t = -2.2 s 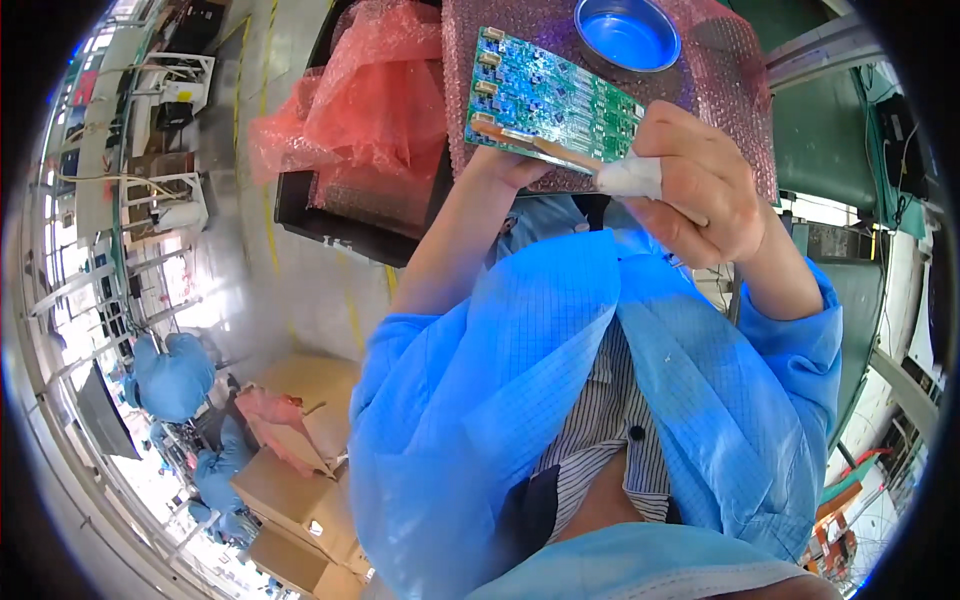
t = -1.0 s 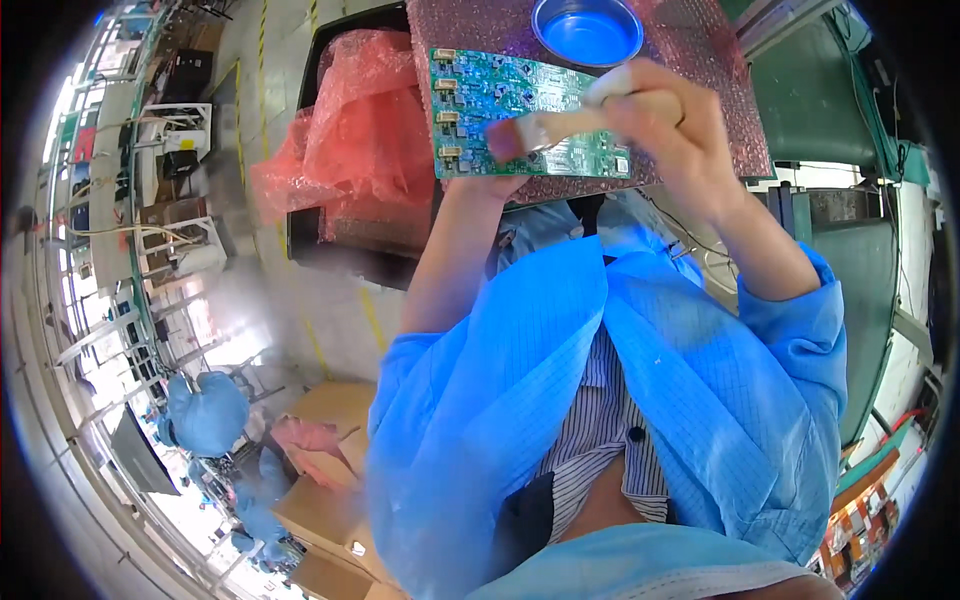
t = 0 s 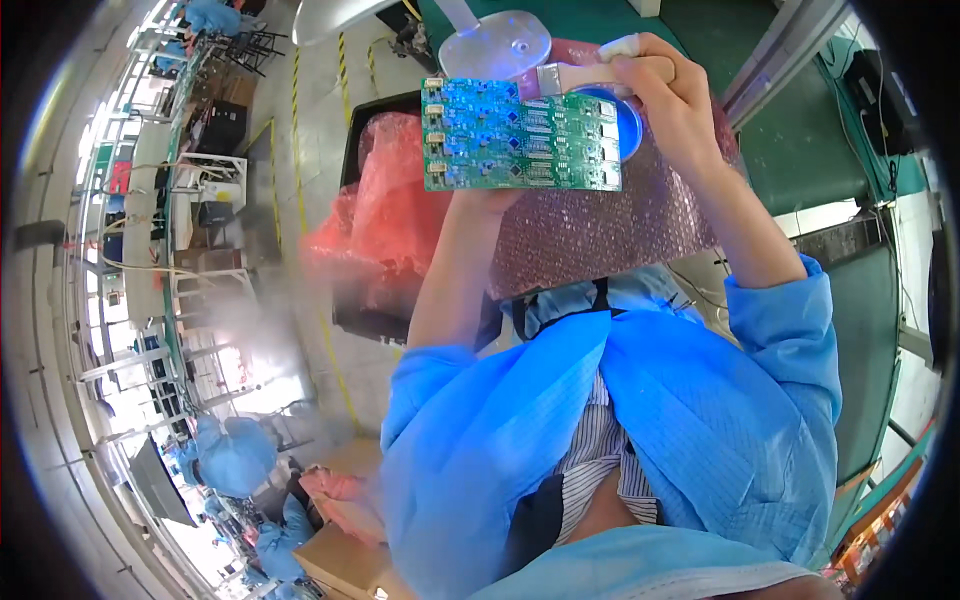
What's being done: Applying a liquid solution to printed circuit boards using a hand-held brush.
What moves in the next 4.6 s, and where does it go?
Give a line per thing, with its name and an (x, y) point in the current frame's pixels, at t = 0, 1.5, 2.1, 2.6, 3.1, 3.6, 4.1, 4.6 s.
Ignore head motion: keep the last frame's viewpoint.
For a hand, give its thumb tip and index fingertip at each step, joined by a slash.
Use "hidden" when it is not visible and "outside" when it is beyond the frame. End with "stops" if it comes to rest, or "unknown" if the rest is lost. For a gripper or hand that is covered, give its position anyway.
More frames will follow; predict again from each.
green circuit board panel: (522, 138) (422, 100) (444, 126) (438, 128) (421, 129) (411, 134) (420, 139) (423, 127)
wooden-handled brush: (595, 75) (522, 54) (501, 33) (501, 45) (483, 86) (485, 106) (508, 78) (472, 132)
left hand: (488, 105)/(532, 95) (431, 88)/(435, 75) (412, 94)/(441, 78) (406, 109)/(429, 84) (390, 119)/(412, 93) (385, 124)/(399, 103) (396, 122)/(413, 102) (388, 118)/(416, 96)
right hand: (613, 68)/(594, 58) (530, 50)/(519, 48) (515, 27)/(503, 25) (513, 38)/(504, 34) (506, 66)/(494, 62) (510, 85)/(496, 82) (520, 74)/(507, 71) (506, 129)/(487, 122)

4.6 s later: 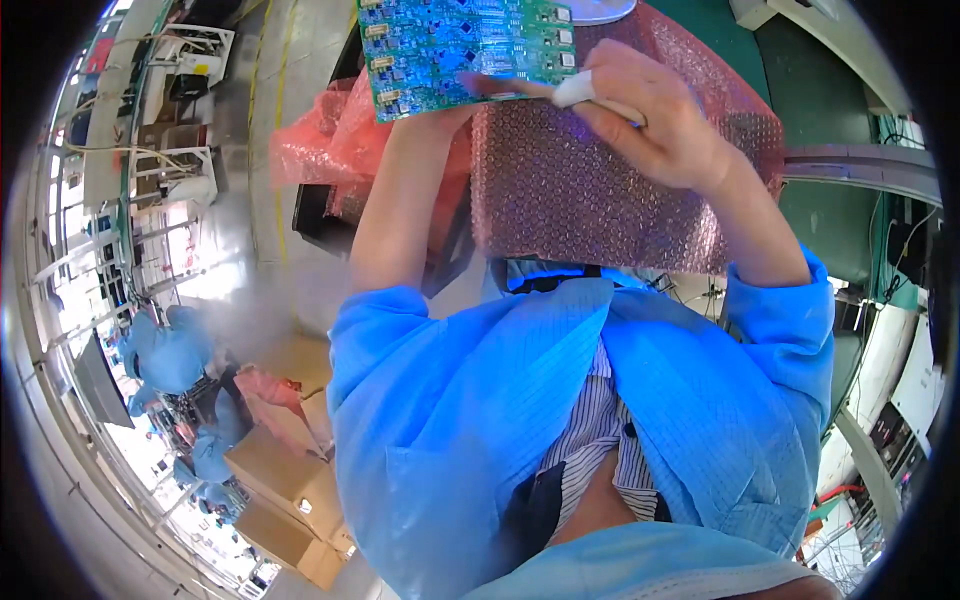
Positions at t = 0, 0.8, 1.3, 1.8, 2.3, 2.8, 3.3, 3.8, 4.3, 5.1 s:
green circuit board panel: (465, 48) (462, 67) (479, 83) (484, 88) (464, 75) (449, 64) (438, 76) (448, 90) (429, 86) (403, 86)
wooden-handled brush: (550, 93) (597, 67) (598, 27) (541, 34) (591, 42) (558, 93) (581, 75) (617, 25) (556, 61) (551, 100)
left hand: (424, 25)/(468, 8) (418, 40)/(460, 20) (440, 43)/(483, 24) (441, 36)/(490, 15) (428, 45)/(467, 23) (415, 50)/(442, 30) (415, 49)/(447, 19) (431, 55)/(468, 32) (404, 55)/(450, 26) (375, 68)/(418, 33)
right hand: (594, 106)/(576, 89) (633, 69)/(609, 51) (623, 30)/(605, 14) (593, 21)/(577, 10) (612, 44)/(594, 30) (595, 91)/(575, 74) (614, 77)/(596, 61) (635, 21)/(623, 15) (602, 51)/(587, 37) (585, 95)/(564, 82)

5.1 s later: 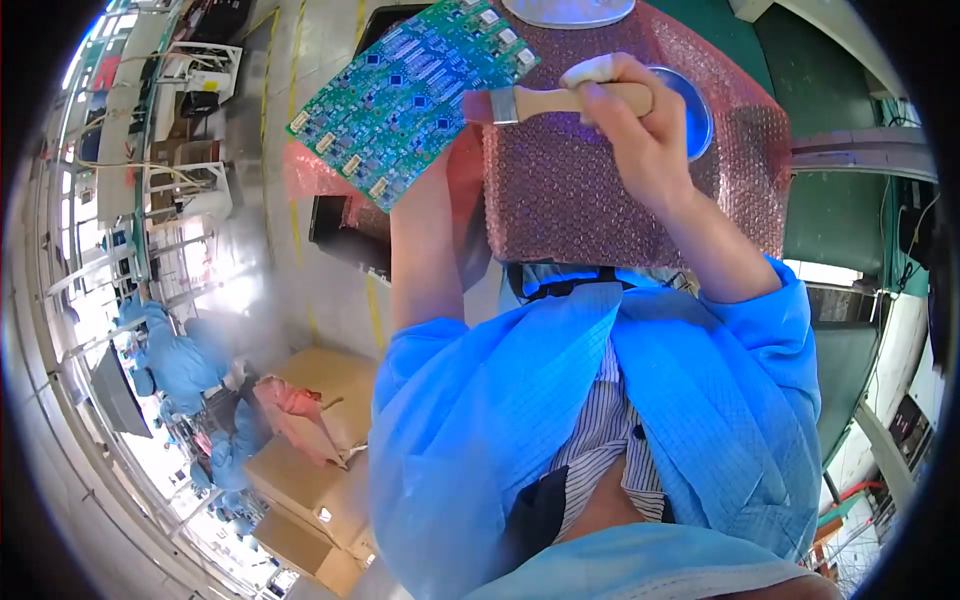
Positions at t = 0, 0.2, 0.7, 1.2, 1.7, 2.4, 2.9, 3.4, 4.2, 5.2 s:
green circuit board panel: (413, 94) (421, 99) (446, 103) (455, 106) (427, 88) (427, 102) (427, 122) (420, 126) (406, 135) (426, 141)
wooden-handled brush: (557, 102) (593, 58) (497, 59) (584, 8) (522, 126) (559, 87) (563, 56) (570, 35) (573, 92) (721, 127)
left hand: (385, 78)/(425, 42) (396, 81)/(429, 44) (410, 77)/(449, 50) (420, 93)/(448, 66) (409, 74)/(436, 43) (395, 90)/(426, 52) (393, 126)/(419, 104) unknown
right hand: (590, 95)/(568, 83) (607, 55)/(588, 41) (556, 31)/(532, 36) (582, 9)/outside (566, 104)/(544, 92) (587, 82)/(569, 72) (599, 46)/(580, 38) (610, 29)/(593, 18) (608, 81)/(590, 72) (740, 126)/(734, 118)

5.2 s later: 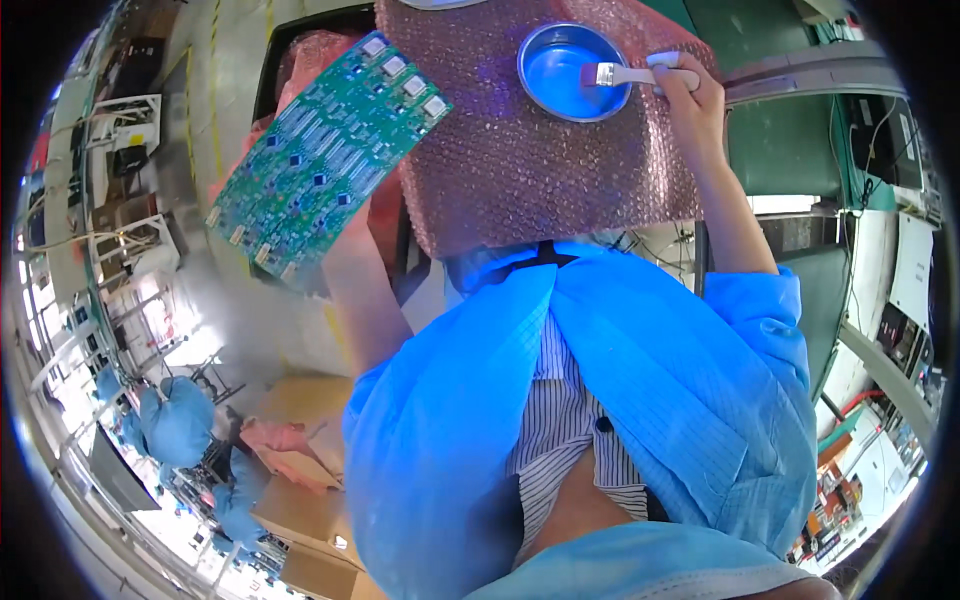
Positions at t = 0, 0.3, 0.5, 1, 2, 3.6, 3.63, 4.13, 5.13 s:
green circuit board panel: (327, 157) (365, 151) (371, 147) (399, 134) (426, 143) (398, 142) stops
wooden-handled brush: (639, 75) (633, 85) (638, 86) (696, 79) (570, 95) (569, 150) (571, 154) (549, 113) (616, 158)
left hand: (280, 158)/(305, 111) (300, 140)/(341, 100) (308, 145)/(351, 96) (342, 108)/(385, 70) (359, 146)/(395, 110) (355, 175)/(375, 144) (356, 174)/(376, 143) (362, 165)/(385, 136) (336, 141)/(375, 98)
right hand: (660, 69)/(652, 63) (649, 79)/(642, 72) (653, 81)/(646, 73) (728, 84)/(718, 72) (591, 92)/(579, 79) (605, 152)/(588, 143) (604, 150)/(586, 141) (582, 107)/(562, 101) (646, 159)/(627, 149)

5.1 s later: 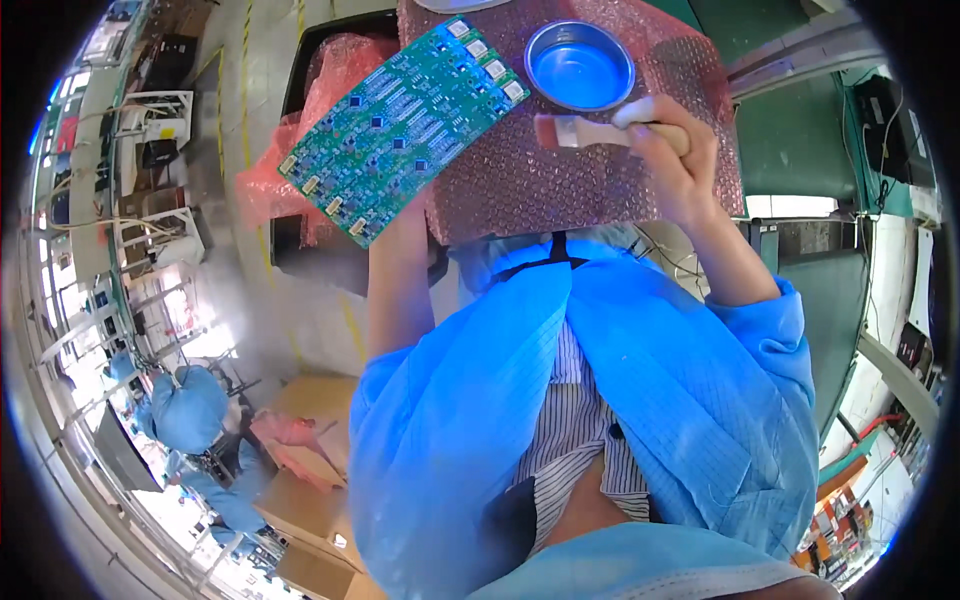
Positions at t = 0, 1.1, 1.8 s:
green circuit board panel: (402, 129) (797, 126) (789, 135)
wooden-handled brush: (610, 135) (825, 294) (823, 268)
left hand: (351, 128)/(388, 89) (787, 114)/(786, 90) (702, 136)/(710, 134)
right hand: (639, 135)/(621, 127) (836, 328)/(837, 319) (839, 304)/(841, 293)

